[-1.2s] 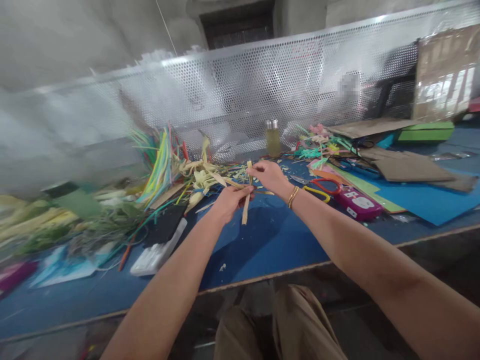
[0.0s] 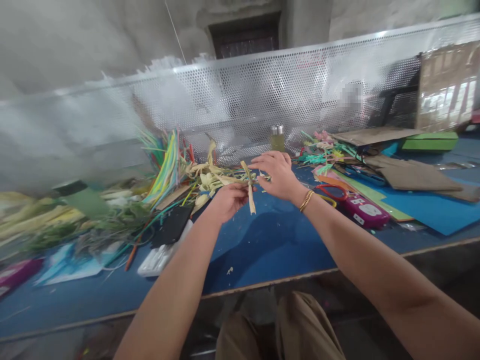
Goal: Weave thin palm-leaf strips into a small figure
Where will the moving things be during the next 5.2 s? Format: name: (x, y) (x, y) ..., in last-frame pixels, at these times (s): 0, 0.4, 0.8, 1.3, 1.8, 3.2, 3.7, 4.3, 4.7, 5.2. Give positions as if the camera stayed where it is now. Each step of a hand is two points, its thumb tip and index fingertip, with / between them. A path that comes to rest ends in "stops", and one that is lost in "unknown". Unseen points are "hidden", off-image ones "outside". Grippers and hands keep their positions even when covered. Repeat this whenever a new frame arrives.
woven palm-leaf strip figure: (250, 186) (253, 182) (252, 182) (257, 181) (253, 181) (245, 182) (245, 180) (249, 194) (247, 205) (248, 207)
left hand: (252, 192)/(255, 189) (252, 184)/(252, 187) (256, 188)/(253, 195) (251, 184)/(255, 193) (257, 187)/(253, 192) (243, 185)/(249, 185) (243, 183)/(248, 184) (251, 198)/(255, 197) (249, 212)/(255, 210) (248, 211)/(255, 209)
right hand: (258, 176)/(250, 169) (253, 185)/(249, 181) (249, 183)/(253, 186) (254, 178)/(260, 181) (252, 183)/(256, 183) (256, 178)/(253, 180) (262, 175)/(259, 174) (303, 224)/(296, 221) (308, 224)/(302, 221) (308, 223)/(307, 226)

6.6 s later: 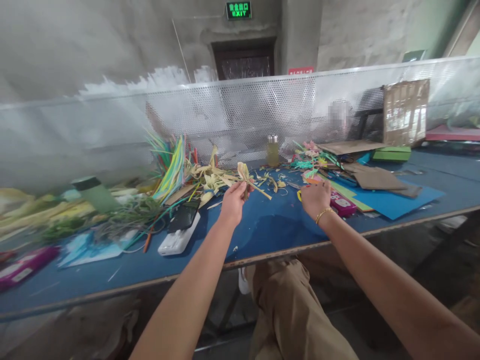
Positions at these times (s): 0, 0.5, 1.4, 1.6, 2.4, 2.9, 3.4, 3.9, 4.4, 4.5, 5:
woven palm-leaf strip figure: (246, 180) (247, 185) (256, 192) (255, 193) (254, 194) (256, 192) (260, 190) (259, 191) (260, 195) (260, 197) (258, 206)
scissors with yellow and red handles: (301, 192) (292, 187) stops
left hand: (247, 183)/(251, 183) (250, 188)/(254, 188) (256, 194)/(253, 195) (256, 194)/(253, 192) (256, 194)/(250, 193) (255, 194)/(250, 191) (256, 194)/(257, 193) (257, 195)/(256, 195) (258, 197)/(256, 199) (259, 200)/(256, 202) (260, 207)/(257, 208)
right hand: (307, 193)/(306, 196) (299, 188)/(298, 189) (261, 200)/(255, 199) (260, 202)/(255, 202) (259, 205)/(254, 204) (258, 202)/(259, 198) (265, 193)/(263, 197) (265, 196)/(262, 200) (263, 196)/(259, 198) (263, 199)/(259, 201) (259, 198)/(256, 201)

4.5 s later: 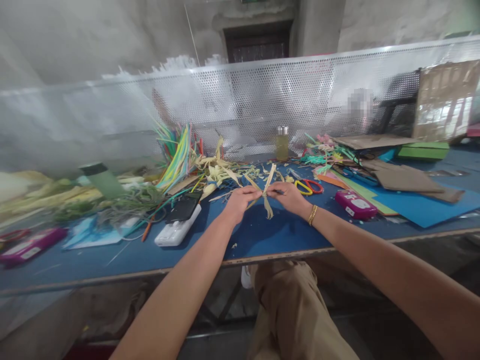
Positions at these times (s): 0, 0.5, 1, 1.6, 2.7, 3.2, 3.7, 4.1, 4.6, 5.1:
woven palm-leaf strip figure: (265, 192) (262, 201) (271, 179) (262, 184) (261, 186) (263, 187) (258, 183) (261, 185) stops
left hand: (264, 194)/(260, 197) (264, 202)/(261, 204) (250, 183)/(249, 184) (260, 193)/(259, 187) (259, 190)/(259, 188) (261, 189)/(257, 187) (260, 187)/(254, 184) (260, 188)/(257, 184) stops
right hand: (268, 194)/(264, 196) (263, 193)/(260, 196) (277, 183)/(274, 183) (267, 190)/(265, 192) (266, 190)/(263, 193) (265, 190)/(267, 192) (266, 190)/(265, 189) (266, 190)/(264, 193) (266, 189)/(261, 189) (265, 190)/(259, 190)

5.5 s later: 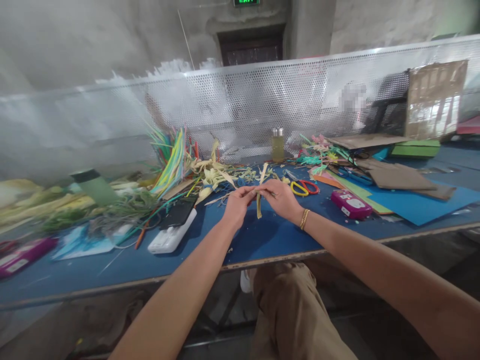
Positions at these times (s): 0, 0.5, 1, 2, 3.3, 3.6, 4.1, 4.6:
left hand: (259, 192)/(258, 191) (262, 196)/(257, 185) (258, 191)/(253, 187) (257, 195)/(252, 193) (263, 198)/(259, 191) (263, 198)/(262, 189) (257, 201)/(264, 188) (260, 200)/(263, 189)
right hand: (262, 192)/(256, 191) (263, 191)/(265, 189) (264, 190)/(261, 190) (255, 207)/(254, 209) (260, 191)/(267, 195) stops

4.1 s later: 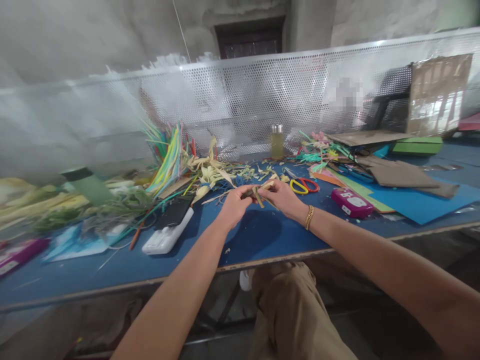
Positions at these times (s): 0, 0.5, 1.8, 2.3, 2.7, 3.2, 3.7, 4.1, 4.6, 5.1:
woven palm-leaf strip figure: (257, 192) (256, 189) (257, 189) (257, 187) (251, 187) (254, 190) (259, 189) (258, 189) (252, 197) (250, 205)
left hand: (255, 200)/(263, 187) (258, 199)/(262, 187) (258, 195)/(258, 198) (257, 190)/(258, 192) (250, 189)/(249, 196) (255, 191)/(253, 198) (261, 196)/(262, 195) (260, 195)/(260, 197) (256, 198)/(250, 204) (254, 205)/(249, 210)
right hand: (258, 191)/(264, 192) (257, 191)/(264, 193) (257, 192)/(261, 192) (258, 190)/(262, 191) (261, 190)/(264, 179) (257, 195)/(256, 193) (260, 192)/(262, 197) (257, 191)/(268, 200) (258, 198)/(261, 200) (255, 202)/(256, 204)

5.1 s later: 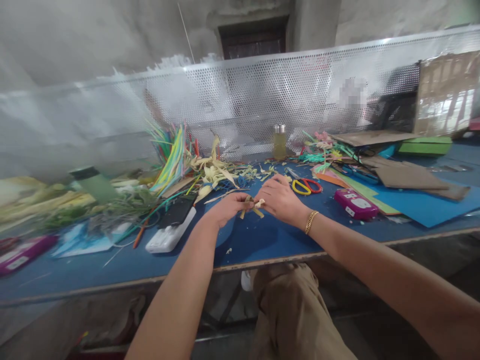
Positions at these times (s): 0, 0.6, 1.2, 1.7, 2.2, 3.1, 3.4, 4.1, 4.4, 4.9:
woven palm-leaf strip figure: (252, 205) (257, 197) (254, 192) (253, 191) (253, 191) (257, 193) stops
left hand: (256, 205)/(251, 210) (261, 202)/(257, 198) (256, 192)/(251, 192) (256, 191)/(251, 191) (256, 192)/(252, 193) (258, 192)/(257, 193) (256, 189)/(255, 191) (258, 190)/(259, 193) (254, 193)/(256, 194) (256, 195)/(258, 194)
right hand: (256, 203)/(257, 205) (259, 197)/(265, 204) (258, 199)/(260, 197) (261, 198)/(264, 199) (259, 196)/(261, 200) (260, 191)/(261, 192) (259, 191)/(264, 197) (263, 196)/(265, 198) stops

